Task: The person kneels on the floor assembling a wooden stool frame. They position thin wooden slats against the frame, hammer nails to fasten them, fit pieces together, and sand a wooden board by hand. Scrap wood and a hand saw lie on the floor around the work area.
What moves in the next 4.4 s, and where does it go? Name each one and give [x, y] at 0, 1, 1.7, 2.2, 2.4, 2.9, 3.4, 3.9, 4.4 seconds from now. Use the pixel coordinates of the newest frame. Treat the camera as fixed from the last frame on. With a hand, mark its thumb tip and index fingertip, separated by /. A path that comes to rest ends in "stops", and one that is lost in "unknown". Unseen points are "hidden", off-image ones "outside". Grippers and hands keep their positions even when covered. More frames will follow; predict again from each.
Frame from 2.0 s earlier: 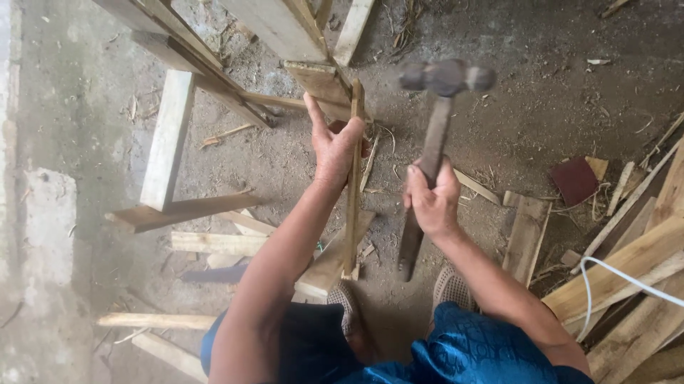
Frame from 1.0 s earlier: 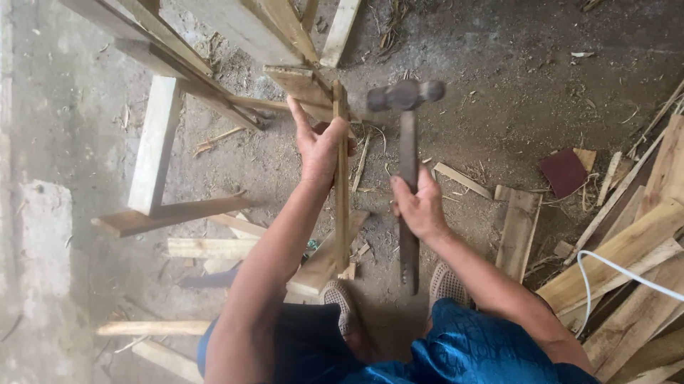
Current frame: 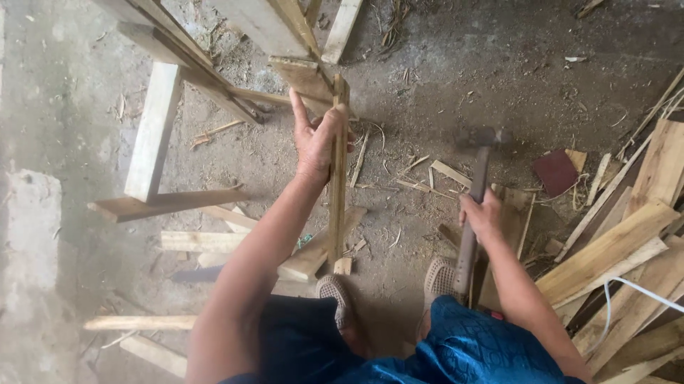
wooden stool frame: [248, 95] [245, 100] [234, 100] [234, 96] [234, 96] [228, 97] [232, 106] [246, 112] [261, 109]
thin wooden slat with attached leg: [338, 192] [353, 189] [364, 193] [365, 192] [366, 190] [363, 184] [373, 181] [368, 184] [363, 187]
left hand: [343, 105]/[290, 90] [341, 104]/[302, 78] [328, 107]/[300, 74] [342, 106]/[319, 49] [332, 95]/[328, 67] [329, 75]/[337, 86] [344, 85]/[331, 75] [354, 98]/[344, 66] [308, 114]/[305, 72]
right hand: [462, 193]/[466, 194] [342, 161]/[362, 133] [355, 174]/[361, 136] [359, 175]/[359, 137] [360, 174]/[365, 135] [359, 171]/[360, 150] [366, 164]/[391, 134] [361, 166]/[387, 136] [358, 175]/[374, 131]

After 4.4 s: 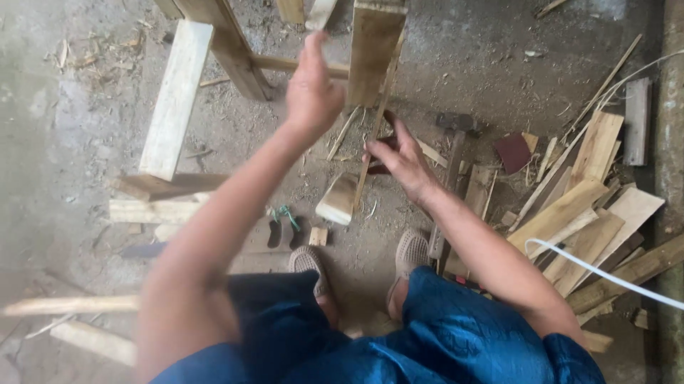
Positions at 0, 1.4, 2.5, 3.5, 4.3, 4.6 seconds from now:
wooden stool frame: [269, 63] [269, 63] [276, 48] [266, 48] [273, 42] [273, 42]
thin wooden slat with attached leg: [367, 160] [378, 154] [379, 147] [387, 147] [385, 143] [385, 140]
left hand: [315, 79]/[321, 32] [332, 176]/[345, 148] [384, 33]/[356, 13] [357, 41]/[348, 21] [386, 83]/[322, 21] [374, 74]/[335, 19]
right hand: [367, 145]/[382, 106] [374, 138]/[383, 111] [378, 153]/[383, 110] [388, 152]/[391, 114] stops

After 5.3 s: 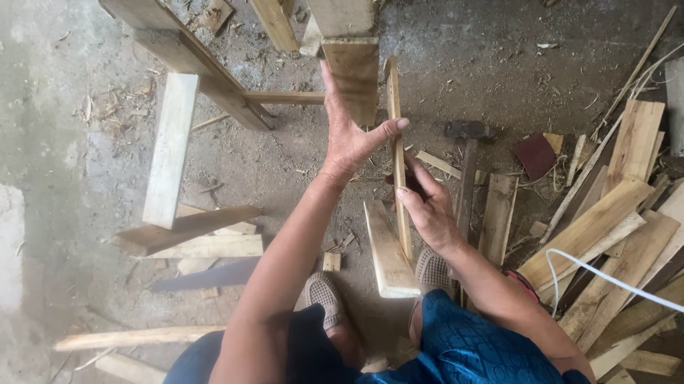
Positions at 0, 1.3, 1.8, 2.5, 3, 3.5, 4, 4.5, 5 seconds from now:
ball-peen hammer: [467, 183] [467, 183] [477, 187] [474, 146] [478, 146] [470, 146] [459, 150] [444, 157] [456, 160]
thin wooden slat with attached leg: [400, 181] [394, 184] [393, 187] [384, 190] stops
left hand: [410, 127]/[324, 65] [406, 105]/[403, 113] [408, 107]/[405, 115] [407, 112]/[402, 118] [401, 111]/[401, 116] [401, 108]/[400, 113] [397, 108]/[398, 115] [392, 107]/[393, 119] [385, 102]/[380, 108]
right hand: [399, 192]/[400, 148] [445, 196]/[484, 168] [459, 205]/[467, 203] [438, 179]/[447, 172] [441, 178]/[447, 165] [439, 177]/[447, 167] [429, 186]/[436, 173] [419, 193]/[425, 180] [430, 196]/[435, 191]

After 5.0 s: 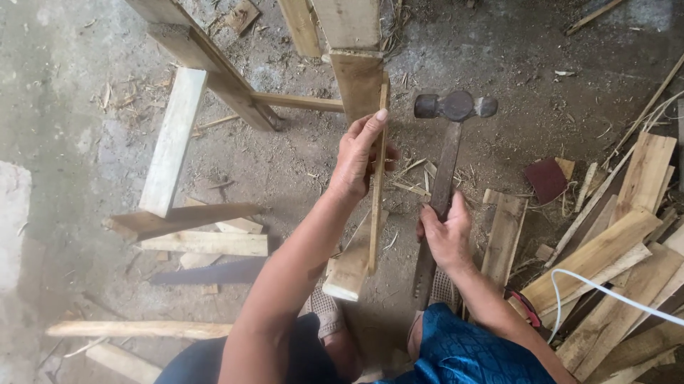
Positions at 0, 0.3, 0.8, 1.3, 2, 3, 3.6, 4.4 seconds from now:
ball-peen hammer: [446, 171] [442, 167] [429, 163] [424, 158] [464, 210] [443, 218] stops
left hand: [383, 113]/[380, 119] [388, 108]/[326, 101] [405, 93]/[339, 67] [395, 96]/[344, 69] [366, 105]/[318, 77] [360, 279]/[361, 252] [355, 282]/[358, 257] [357, 292]/[360, 265]
right hand: [422, 206]/[428, 201] [419, 200]/[426, 193] [408, 198]/[416, 190] [403, 190]/[408, 178] [449, 219]/[452, 213] [379, 225]/[369, 219] [375, 229]/[365, 222] [371, 234]/[370, 236]

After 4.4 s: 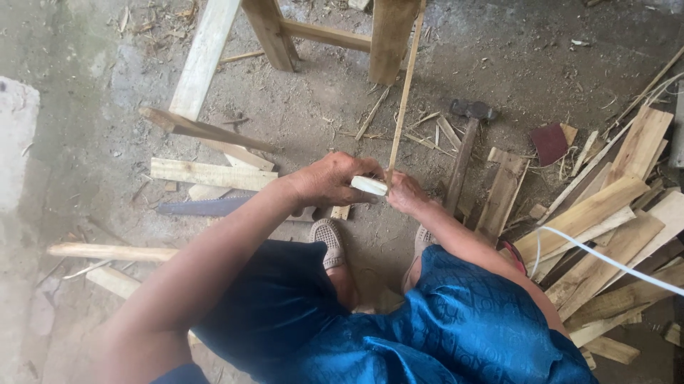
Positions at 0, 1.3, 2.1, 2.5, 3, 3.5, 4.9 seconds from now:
wooden stool frame: [302, 31] [291, 56] [294, 47] [291, 45] [301, 26] [301, 26] [297, 31]
thin wooden slat with attached leg: [398, 133] [381, 133] [386, 117] [382, 123] [393, 119] stops
left hand: [375, 207]/[378, 186] [208, 150]/[167, 100] [227, 141]/[172, 104] [231, 148]/[152, 102] [237, 186]/[181, 159] [209, 226]/[187, 206] [406, 52]/outside
right hand: [381, 185]/[379, 187] [376, 146]/[378, 151] [379, 131]/[386, 129] [396, 126]/[392, 131] [471, 207]/[486, 197] [479, 250]/[492, 246] [489, 220]/[497, 214]

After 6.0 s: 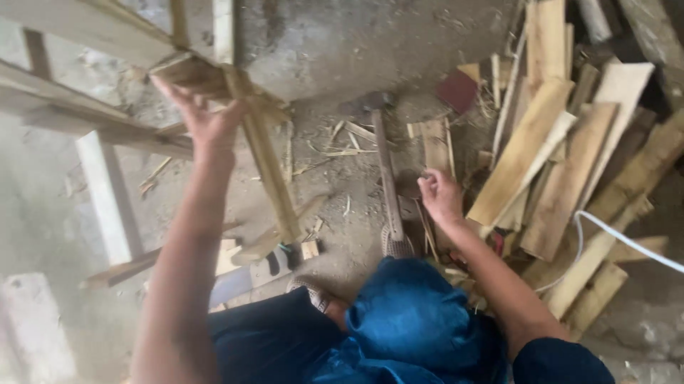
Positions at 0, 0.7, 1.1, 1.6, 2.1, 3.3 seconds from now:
ball-peen hammer: [384, 155] [384, 155] [384, 155] [384, 155] [384, 155] [484, 151]
left hand: [253, 102]/[145, 78] [157, 251]/[111, 234] [109, 300]/[66, 292] [108, 311]/[76, 298] [100, 319]/[72, 305] [122, 309]/[109, 280]
right hand: [421, 181]/[426, 174] [437, 151]/[443, 137] [397, 160]/[393, 159] [376, 158]/[367, 157] [359, 176]/[363, 178] [481, 180]/[498, 148]

